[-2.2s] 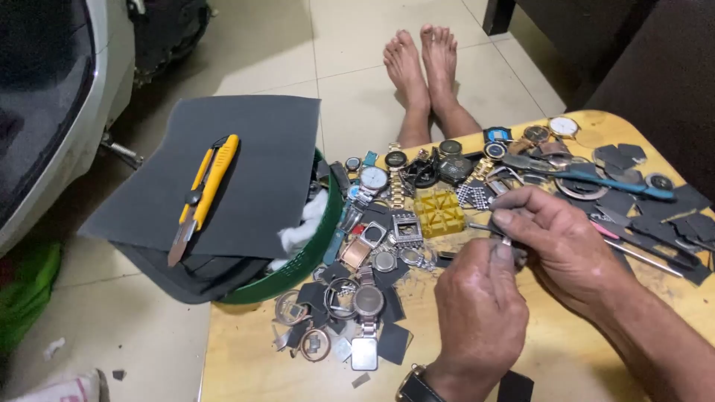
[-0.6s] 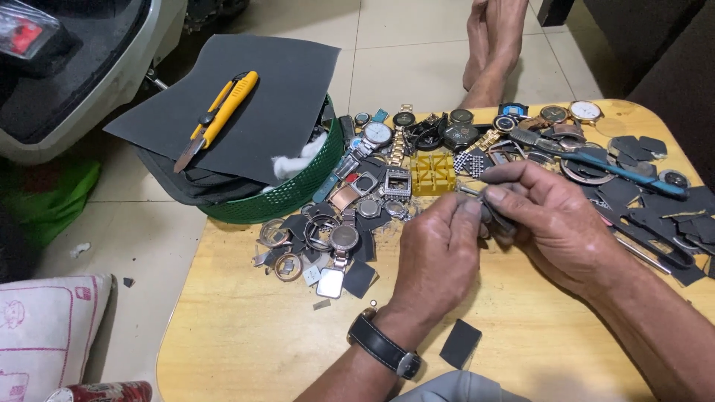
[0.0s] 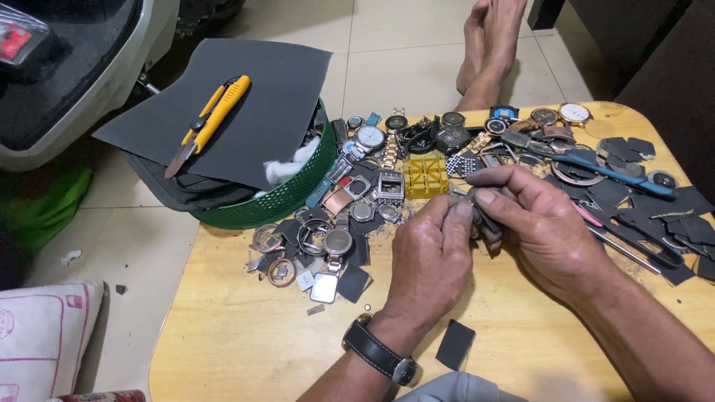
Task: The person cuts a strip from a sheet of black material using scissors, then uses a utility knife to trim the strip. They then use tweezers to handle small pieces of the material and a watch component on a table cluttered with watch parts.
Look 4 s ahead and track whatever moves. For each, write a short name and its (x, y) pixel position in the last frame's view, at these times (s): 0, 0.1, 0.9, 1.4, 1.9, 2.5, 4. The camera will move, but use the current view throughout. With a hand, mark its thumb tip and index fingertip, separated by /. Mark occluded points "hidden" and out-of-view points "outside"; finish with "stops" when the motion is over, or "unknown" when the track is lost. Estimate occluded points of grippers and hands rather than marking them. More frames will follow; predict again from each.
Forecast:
left hand: (465, 211)/(474, 222) (466, 210)/(473, 226) (476, 216)/(483, 229) (474, 215)/(481, 229) (472, 214)/(477, 231) (480, 217)/(484, 234) (466, 206)/(474, 221)
right hand: (485, 199)/(470, 178) (494, 203)/(478, 175) (498, 197)/(494, 175) (490, 192)/(486, 189) (497, 191)/(497, 179) (493, 189)/(488, 180) (500, 204)/(504, 204)

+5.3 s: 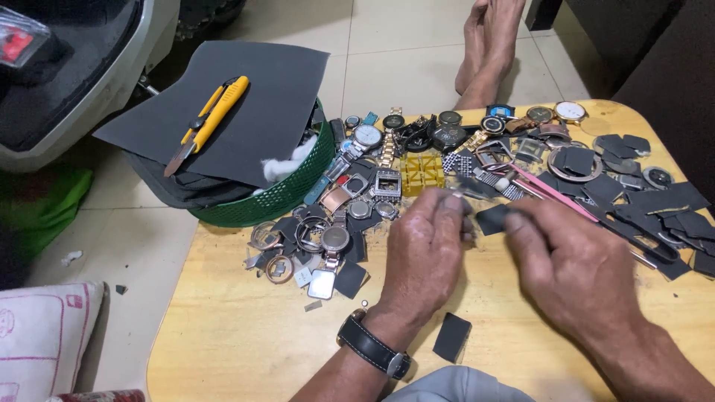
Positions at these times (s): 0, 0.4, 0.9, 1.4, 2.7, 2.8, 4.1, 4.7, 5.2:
blue toothbrush: hidden (510, 220) (549, 200) (524, 216) (520, 219) (513, 222) (527, 214) (517, 222) (509, 242)
left hand: (457, 203)/(469, 214) (451, 201)/(465, 199) (464, 209)/(469, 205) (471, 217)/(467, 206) (451, 208)/(448, 175) (454, 208)/(456, 176) (434, 204)/(437, 168) (436, 184)/(459, 191) (432, 190)/(454, 186)
right hand: (518, 220)/(512, 213) (516, 227)/(511, 221) (552, 210)/(553, 201) (526, 227)/(525, 210) (517, 227)/(515, 213) (510, 233)/(504, 219) (523, 222)/(521, 209) (516, 225)/(515, 214) (497, 248)/(493, 238)

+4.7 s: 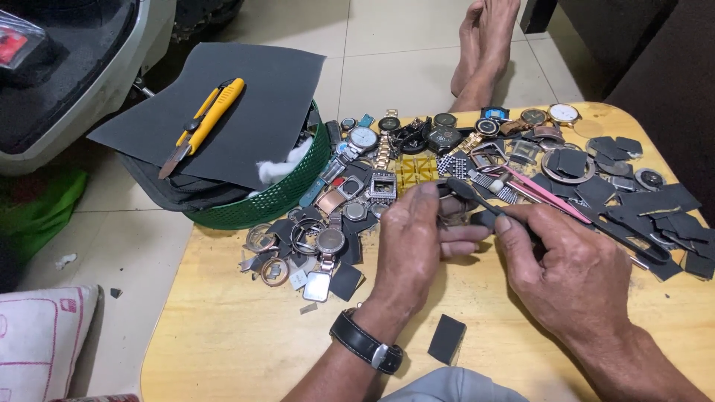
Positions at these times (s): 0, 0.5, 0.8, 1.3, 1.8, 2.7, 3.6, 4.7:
round metal watch case: (449, 201) (445, 206) (443, 208) (447, 204) (443, 214) (447, 219) (451, 218) (450, 212)
blue toothbrush: (511, 222) (503, 242) (499, 230) (519, 219) (512, 230) (508, 236) (511, 227) (514, 226)
left hand: (430, 185)/(454, 192) (427, 191)/(448, 187) (428, 190)/(453, 181) (464, 212)/(468, 185) (476, 226)/(453, 187) (467, 234)/(462, 199) (477, 232)/(457, 195) (467, 234)/(452, 177)
right hand: (510, 225)/(509, 214) (491, 249)/(488, 238) (497, 237)/(492, 225) (517, 226)/(513, 218) (515, 233)/(508, 229) (506, 241)/(497, 235) (508, 232)/(507, 227) (511, 226)/(508, 222)

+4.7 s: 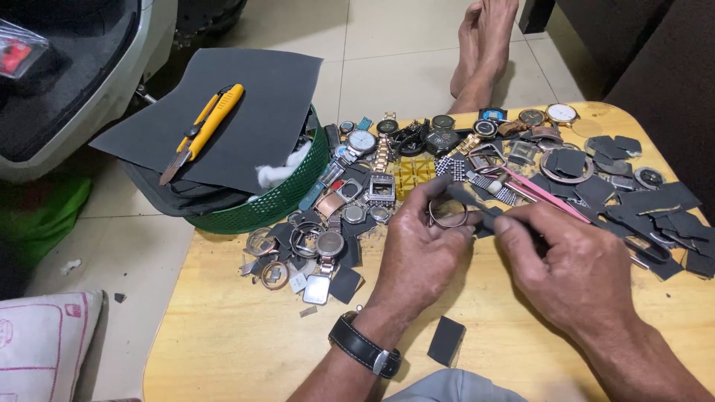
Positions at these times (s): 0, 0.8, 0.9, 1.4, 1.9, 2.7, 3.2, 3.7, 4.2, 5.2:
round metal watch case: (447, 212) (446, 213) (445, 219) (439, 219) (436, 217) (443, 207) (440, 206) (448, 203) (449, 206) (461, 207)
blue toothbrush: (512, 226) (509, 228) (507, 230) (505, 240) (509, 235) (524, 220) (503, 238) (504, 236) (507, 229) (517, 218)
left hand: (464, 234)/(449, 178) (475, 232)/(443, 180) (473, 235)/(441, 178) (471, 235)/(434, 181) (465, 230)/(435, 178) (467, 222)/(437, 175) (426, 187)/(447, 167) (426, 184)/(463, 206) (436, 196)/(451, 168) (449, 204)/(441, 165)
right hand: (508, 226)/(506, 222) (506, 230)/(508, 226) (503, 236)/(501, 231) (497, 246)/(494, 243) (506, 236)/(501, 235) (519, 223)/(522, 221) (492, 242)/(490, 242) (492, 238)/(488, 236) (496, 232)/(494, 231) (511, 221)/(514, 224)

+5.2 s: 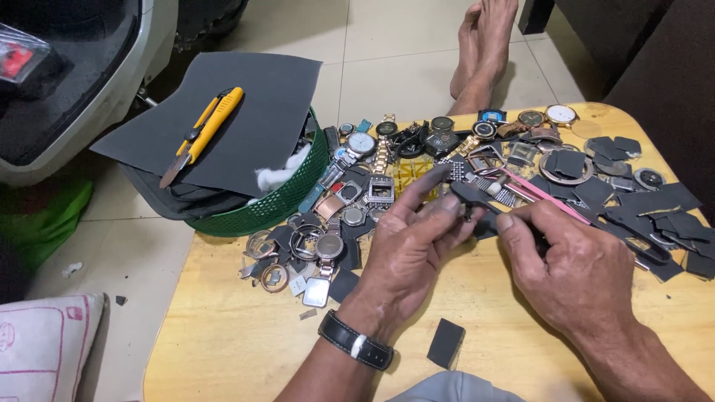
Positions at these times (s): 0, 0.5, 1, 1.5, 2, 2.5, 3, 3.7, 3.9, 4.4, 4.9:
round metal watch case: (460, 209) (462, 206) (446, 206) (446, 208) (428, 209) (430, 212) (441, 216) (452, 220) (472, 220) hidden hidden
small dark sandpaper piece: (487, 226) (487, 226) (487, 226) (487, 226) (487, 226) (487, 226) (487, 226) (484, 226) (505, 210) (538, 205) (536, 212)
blue toothbrush: (516, 220) (521, 219) (519, 224) (511, 220) (489, 237) (600, 160) (594, 170) (601, 210) stops
left hand: (448, 206)/(440, 167) (450, 201)/(446, 173) (438, 193)/(443, 197) (433, 195)/(461, 187) (401, 183)/(424, 170) (434, 207)/(424, 175) (442, 208)/(435, 178) (445, 213)/(449, 186) (465, 213)/(472, 184) (474, 198)/(473, 159) (354, 200)/(354, 185)
right hand: (511, 223)/(514, 226) (515, 221)/(516, 228) (513, 228)/(513, 228) (502, 219)/(499, 223) (489, 237)/(486, 242) (609, 164)/(613, 156) (575, 168)/(588, 157) (488, 234)/(496, 212) (509, 226)/(518, 226) (529, 213)/(543, 193) (521, 217)/(531, 198)

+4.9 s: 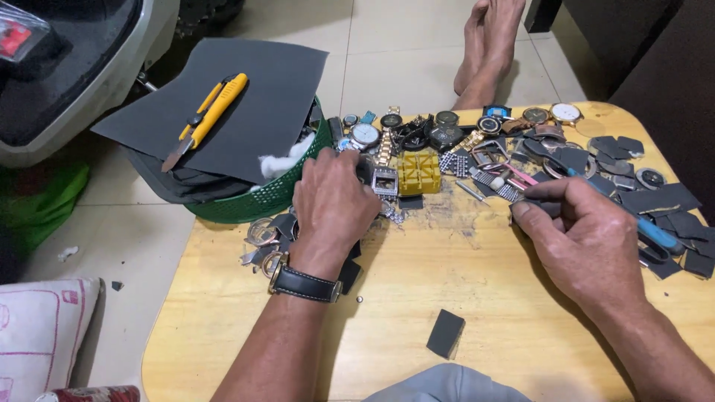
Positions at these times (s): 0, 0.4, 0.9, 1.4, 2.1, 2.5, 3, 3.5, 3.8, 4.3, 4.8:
small dark sandpaper piece: (541, 208) (539, 207) (511, 233) stops
yellow utility knife: (208, 118) (208, 118) (208, 118) (218, 113) (275, 146) (259, 157) stops
large black sandpaper sheet: (226, 109) (226, 109) (226, 109) (226, 109) (226, 109) (220, 95) (206, 99) (192, 46) (215, 34) (491, 143) (461, 133)
left hand: (357, 192)/(357, 177) (347, 176)/(343, 176) (339, 144)/(333, 141) (215, 152)/(208, 136) (256, 159)/(256, 163) (161, 123)/(116, 120) (162, 149)/(125, 140) (99, 51)/(97, 55) (66, 9)/outside (362, 118)/(358, 118) (337, 106)/(359, 122)
right hand: (524, 213)/(535, 195) (522, 216)/(530, 200) (523, 214)/(525, 195) (521, 213)/(524, 199) (515, 210)/(517, 200) (514, 212)/(516, 200) (513, 212)/(515, 201) (510, 212)/(514, 201) (518, 203)/(520, 191) (650, 163)/(575, 177) (574, 174)/(554, 166)

